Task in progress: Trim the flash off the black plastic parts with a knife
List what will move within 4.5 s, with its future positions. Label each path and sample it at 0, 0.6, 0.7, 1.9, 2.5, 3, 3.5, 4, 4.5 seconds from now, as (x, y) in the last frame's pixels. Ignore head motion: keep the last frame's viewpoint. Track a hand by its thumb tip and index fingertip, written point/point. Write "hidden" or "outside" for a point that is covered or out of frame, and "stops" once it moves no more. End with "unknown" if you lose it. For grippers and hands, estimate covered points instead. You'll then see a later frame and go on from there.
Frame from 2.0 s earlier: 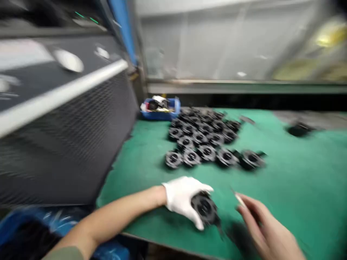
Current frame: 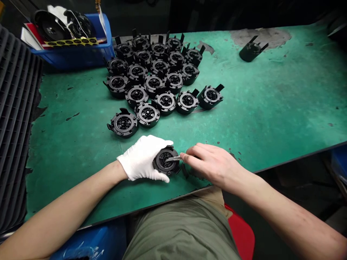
white utility knife: (181, 157) (181, 156) (181, 155) (179, 155) (180, 154) (180, 153) (189, 153) (187, 152) (185, 152)
left hand: (172, 184)/(172, 147) (173, 185)/(171, 149) (172, 186)/(171, 149) (171, 181)/(172, 148) (172, 182)/(172, 147) (172, 182)/(172, 149) (168, 177)/(174, 144) (174, 181)/(174, 151) (175, 181)/(172, 154)
right hand: (191, 158)/(183, 158) (190, 157)/(183, 155) (191, 156)/(183, 155) (191, 151)/(183, 152) (190, 150)/(183, 153) (192, 150)/(184, 151) (195, 156)/(192, 152) (193, 154)/(189, 152) (194, 152)/(188, 151)

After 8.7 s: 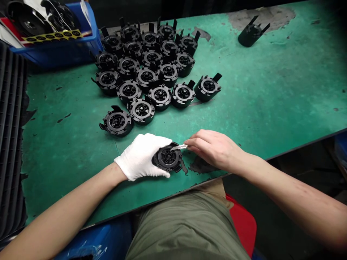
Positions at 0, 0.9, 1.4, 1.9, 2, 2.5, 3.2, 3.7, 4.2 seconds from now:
white utility knife: (184, 146) (182, 144) (186, 145) (182, 147) (182, 147) (180, 146) (184, 152) (184, 155) (185, 156)
right hand: (189, 148)/(187, 145) (189, 144)/(188, 144) (191, 146)/(188, 144) (190, 148)/(184, 145) (191, 148)/(183, 145) (190, 143)/(184, 143) (190, 157)/(187, 152) (191, 161)/(189, 159) (190, 162)/(188, 158)

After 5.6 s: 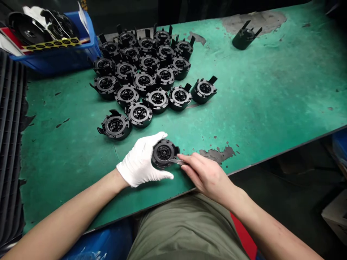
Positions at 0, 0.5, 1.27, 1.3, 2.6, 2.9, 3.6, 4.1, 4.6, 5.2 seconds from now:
white utility knife: (180, 162) (182, 157) (176, 154) (176, 154) (175, 154) (176, 154) (180, 149) (176, 158) stops
left hand: (173, 179)/(164, 132) (168, 173)/(162, 133) (171, 175)/(163, 135) (171, 175)/(163, 135) (172, 174)/(163, 136) (172, 173)/(164, 137) (173, 176)/(162, 136) (174, 173)/(161, 146) stops
right hand: (184, 168)/(178, 157) (186, 162)/(181, 155) (179, 157)/(179, 154) (178, 157)/(179, 154) (178, 156)/(179, 153) (182, 155)/(182, 156) (184, 158)/(177, 148) (179, 164)/(177, 159) (179, 163)/(179, 161) (180, 163)/(180, 163)

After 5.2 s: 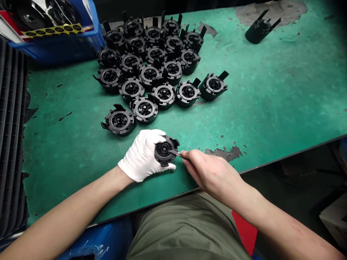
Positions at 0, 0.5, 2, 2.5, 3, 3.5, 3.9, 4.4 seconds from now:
left hand: (179, 171)/(166, 146) (179, 170)/(166, 148) (181, 172)/(166, 146) (181, 172)/(166, 145) (182, 173)/(166, 145) (178, 170)/(167, 142) stops
right hand: (185, 162)/(185, 161) (187, 163)/(187, 164) (193, 150)/(191, 154) (194, 162)/(188, 163) (193, 153)/(190, 156) (193, 147)/(192, 151) (190, 165)/(188, 159) (186, 165)/(185, 164)

